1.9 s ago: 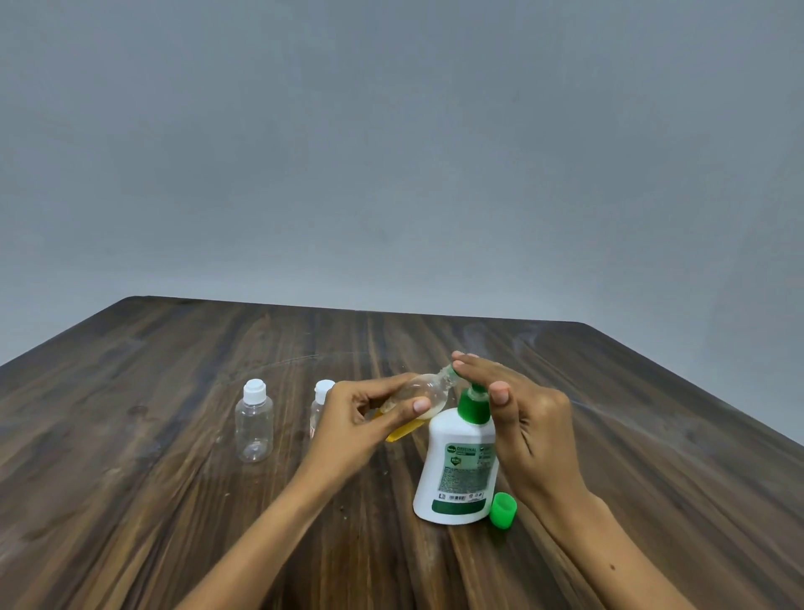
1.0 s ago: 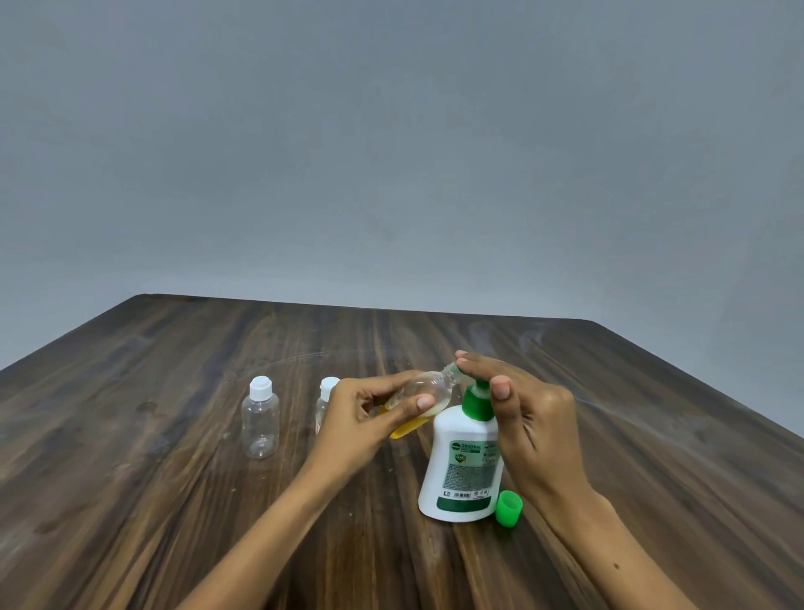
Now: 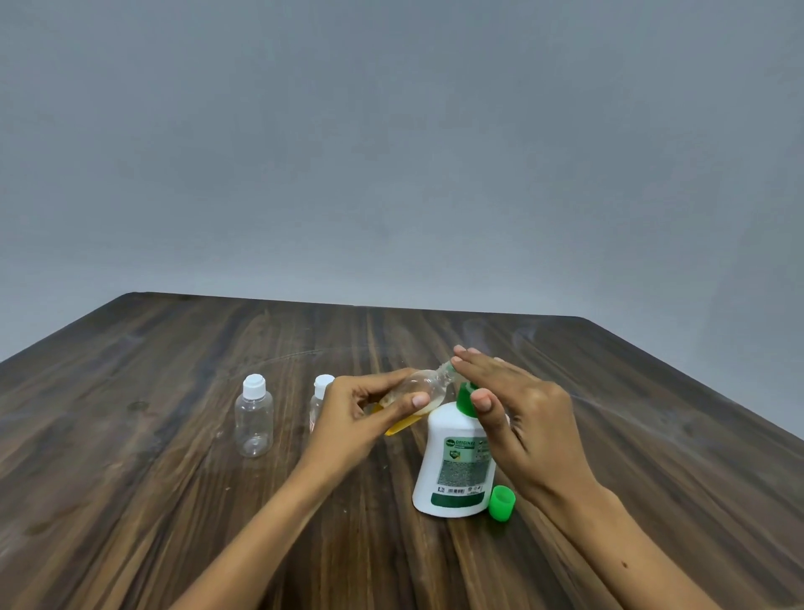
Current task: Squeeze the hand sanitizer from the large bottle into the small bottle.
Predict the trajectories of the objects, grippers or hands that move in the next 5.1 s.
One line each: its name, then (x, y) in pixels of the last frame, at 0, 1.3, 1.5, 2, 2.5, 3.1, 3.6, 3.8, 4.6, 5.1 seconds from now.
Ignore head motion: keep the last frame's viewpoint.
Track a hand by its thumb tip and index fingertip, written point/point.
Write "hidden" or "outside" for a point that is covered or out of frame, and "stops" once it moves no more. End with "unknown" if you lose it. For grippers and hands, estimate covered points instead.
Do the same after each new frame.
right hand: (478, 378)/(450, 357) (494, 361)/(452, 352) (492, 362)/(453, 353) (480, 365)/(451, 347) (478, 377)/(451, 358) (492, 364)/(450, 354) (494, 362)/(451, 356) (490, 368)/(453, 355) (485, 374)/(453, 356) (504, 354)/(454, 348)

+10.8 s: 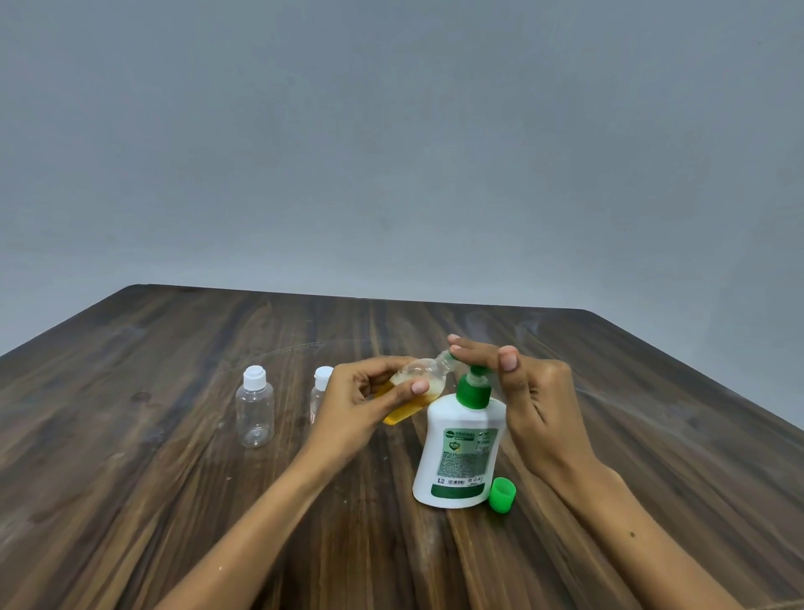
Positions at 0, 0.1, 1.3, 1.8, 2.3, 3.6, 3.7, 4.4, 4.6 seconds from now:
left hand: (423, 385)/(428, 362) (422, 384)/(422, 361) (424, 387)/(416, 373) (425, 385)/(418, 369) (423, 388)/(414, 372) stops
right hand: (512, 340)/(454, 345) (512, 339)/(454, 343) (504, 351)/(453, 350) (504, 351)/(455, 347) (501, 346)/(452, 349) (506, 358)/(452, 353) (506, 349)/(452, 345) (505, 351)/(450, 345) (499, 358)/(449, 353)

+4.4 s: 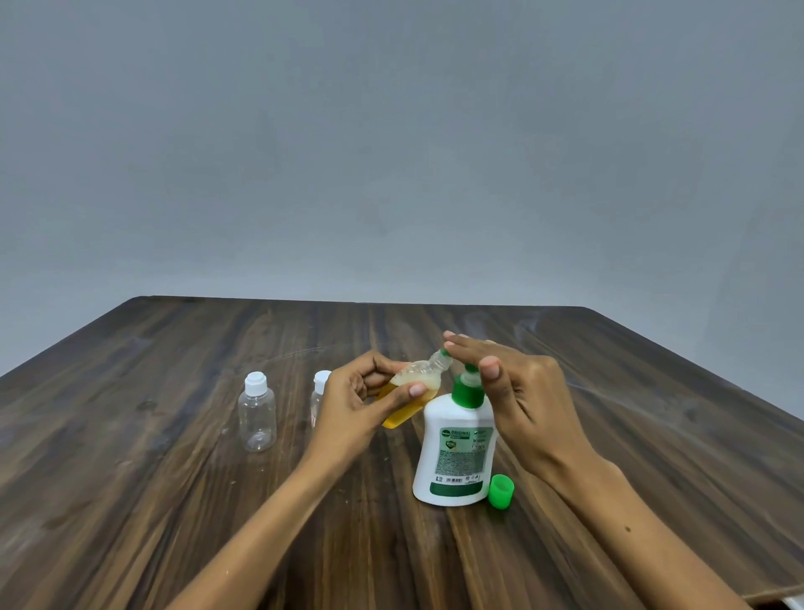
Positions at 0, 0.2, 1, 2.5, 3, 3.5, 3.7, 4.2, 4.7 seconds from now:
right hand: (491, 349)/(442, 345) (486, 356)/(442, 353) (483, 354)/(442, 341) (489, 353)/(451, 324) (481, 353)/(447, 327) (464, 361)/(450, 338) (462, 362)/(446, 341) (468, 365)/(446, 340) (472, 358)/(446, 342)

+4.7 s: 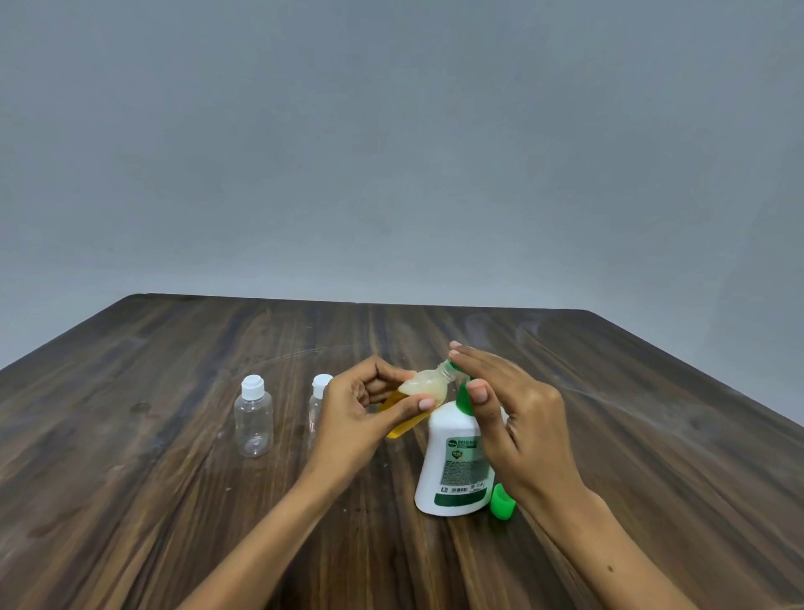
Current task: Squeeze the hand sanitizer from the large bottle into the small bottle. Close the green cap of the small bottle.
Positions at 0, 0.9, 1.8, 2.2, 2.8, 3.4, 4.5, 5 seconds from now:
small clear bottle with amber liquid: (413, 401) (413, 400) (391, 420) (391, 567) (415, 585) stops
green screw cap: (501, 503) (501, 503) (501, 503) (501, 503) (503, 506) (460, 505) (421, 530) (418, 536)
left hand: (429, 400)/(413, 379) (428, 399)/(411, 382) (401, 415)/(395, 379) (396, 559)/(383, 516) (427, 597)/(401, 553) (422, 594)/(396, 563) (422, 593)/(414, 534) (424, 594)/(415, 536)
right hand: (479, 369)/(450, 350) (474, 372)/(449, 353) (519, 388)/(504, 341) (541, 529)/(531, 495) (500, 524)/(502, 485) (474, 528)/(464, 483) (426, 540)/(415, 478) (427, 548)/(403, 511)

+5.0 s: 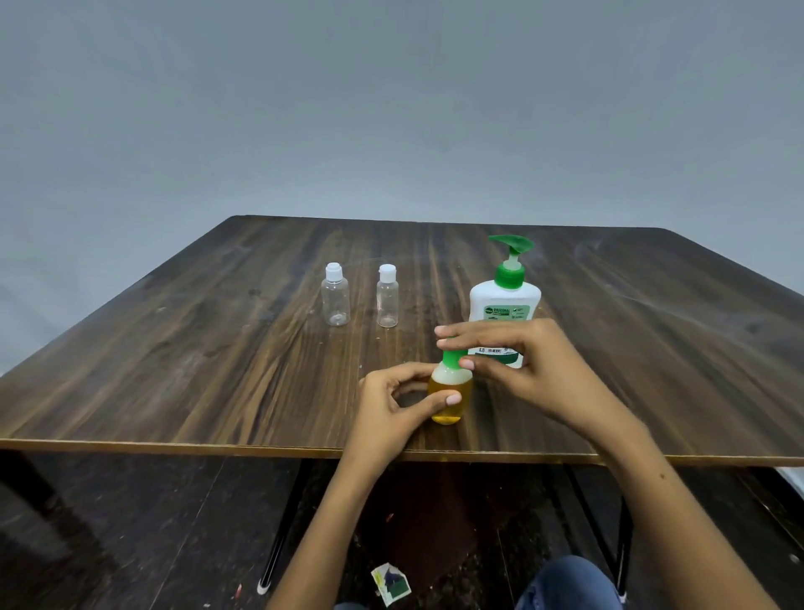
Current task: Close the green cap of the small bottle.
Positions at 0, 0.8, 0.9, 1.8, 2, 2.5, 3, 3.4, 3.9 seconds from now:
small clear bottle with amber liquid: (448, 390) (451, 389) (452, 389) (451, 390) (453, 389) (452, 390) (449, 387) (412, 349) (423, 304)
green screw cap: (454, 355) (455, 355) (456, 355) (457, 353) (459, 351) (458, 355) (455, 351) (412, 311) (425, 269)
left hand: (457, 395)/(453, 363) (458, 393)/(454, 358) (460, 394)/(456, 356) (462, 380)/(457, 361) (463, 384)/(461, 354) (467, 383)/(458, 355) (462, 384)/(453, 352) (418, 349)/(407, 321) (381, 332)/(373, 310)
right hand: (459, 361)/(443, 336) (464, 359)/(440, 336) (466, 356)/(444, 336) (449, 369)/(433, 333) (444, 361)/(446, 329) (453, 365)/(443, 333) (443, 359)/(442, 329) (393, 327)/(395, 304) (424, 279)/(420, 265)

